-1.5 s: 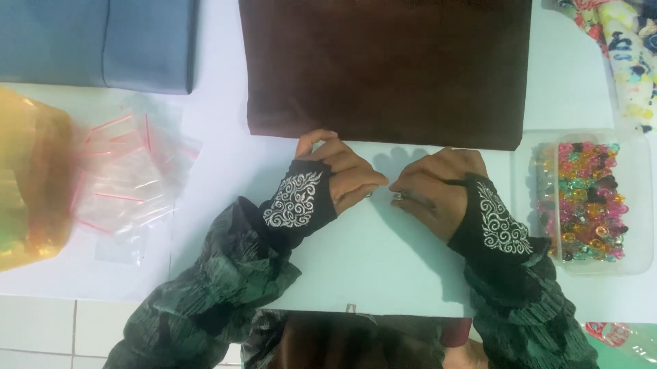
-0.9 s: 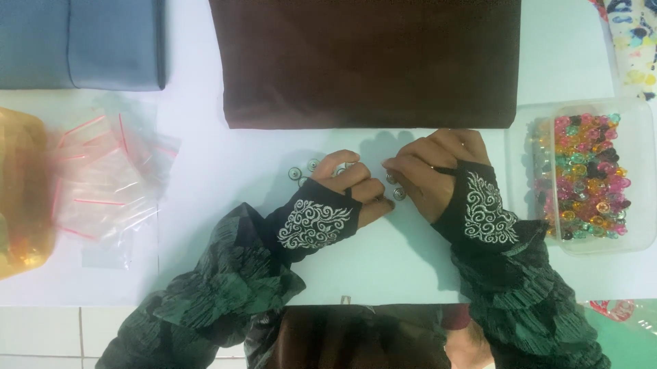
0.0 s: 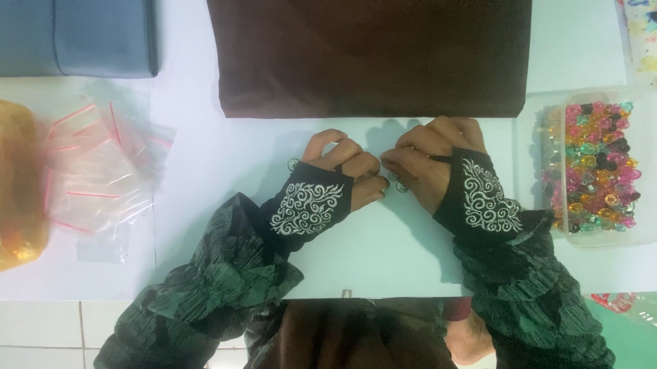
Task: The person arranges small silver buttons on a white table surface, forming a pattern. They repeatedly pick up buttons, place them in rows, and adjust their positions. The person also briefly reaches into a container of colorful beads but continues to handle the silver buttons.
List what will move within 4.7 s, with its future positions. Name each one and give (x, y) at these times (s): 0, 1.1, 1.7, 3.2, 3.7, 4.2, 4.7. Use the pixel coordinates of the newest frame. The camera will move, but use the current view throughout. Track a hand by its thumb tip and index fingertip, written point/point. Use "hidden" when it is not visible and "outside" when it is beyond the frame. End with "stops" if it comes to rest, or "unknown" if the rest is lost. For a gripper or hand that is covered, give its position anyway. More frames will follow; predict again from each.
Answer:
left hand: (373, 192)/(373, 184) (364, 206)/(376, 147) (360, 177)/(368, 125) (359, 169)/(368, 129) (361, 166)/(365, 129) (355, 152)/(364, 128) (340, 134)/(359, 118)
right hand: (393, 167)/(397, 162) (469, 163)/(467, 151) (458, 164)/(453, 142) (434, 177)/(429, 166) (411, 173)/(413, 168) (387, 173)/(384, 167) (446, 137)/(439, 133)

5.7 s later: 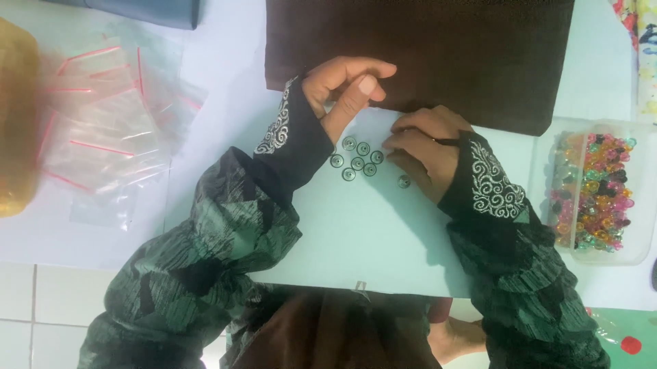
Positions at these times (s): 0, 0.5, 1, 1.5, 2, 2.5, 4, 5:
left hand: (368, 79)/(391, 71) (372, 79)/(391, 72) (372, 77)/(391, 71) (372, 79)/(393, 73) (371, 80)/(392, 73) (368, 68)/(386, 62) (342, 160)/(351, 157) (351, 220)/(350, 217)
right hand: (388, 150)/(386, 145) (378, 163)/(372, 139) (363, 173)/(358, 155) (350, 181)/(335, 163) (363, 157)/(352, 144) (344, 206)/(340, 199) (350, 212)/(338, 197) (457, 196)/(450, 187)

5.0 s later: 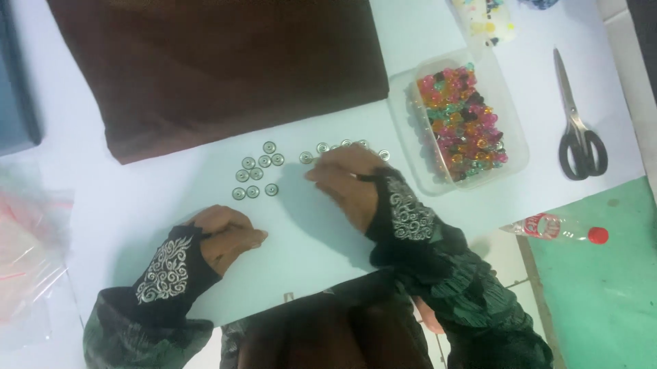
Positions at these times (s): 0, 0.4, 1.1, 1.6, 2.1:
small silver button: hidden hidden hidden (251, 219) (270, 217)
left hand: (255, 241)/(260, 238) (287, 242)/(265, 264) (238, 225)/(245, 222) (246, 223)/(250, 218) (464, 157)/(461, 155)
right hand: (326, 182)/(320, 176) (481, 158)/(475, 144) (486, 126)/(479, 125) (477, 125)/(464, 124) (527, 130)/(519, 122)

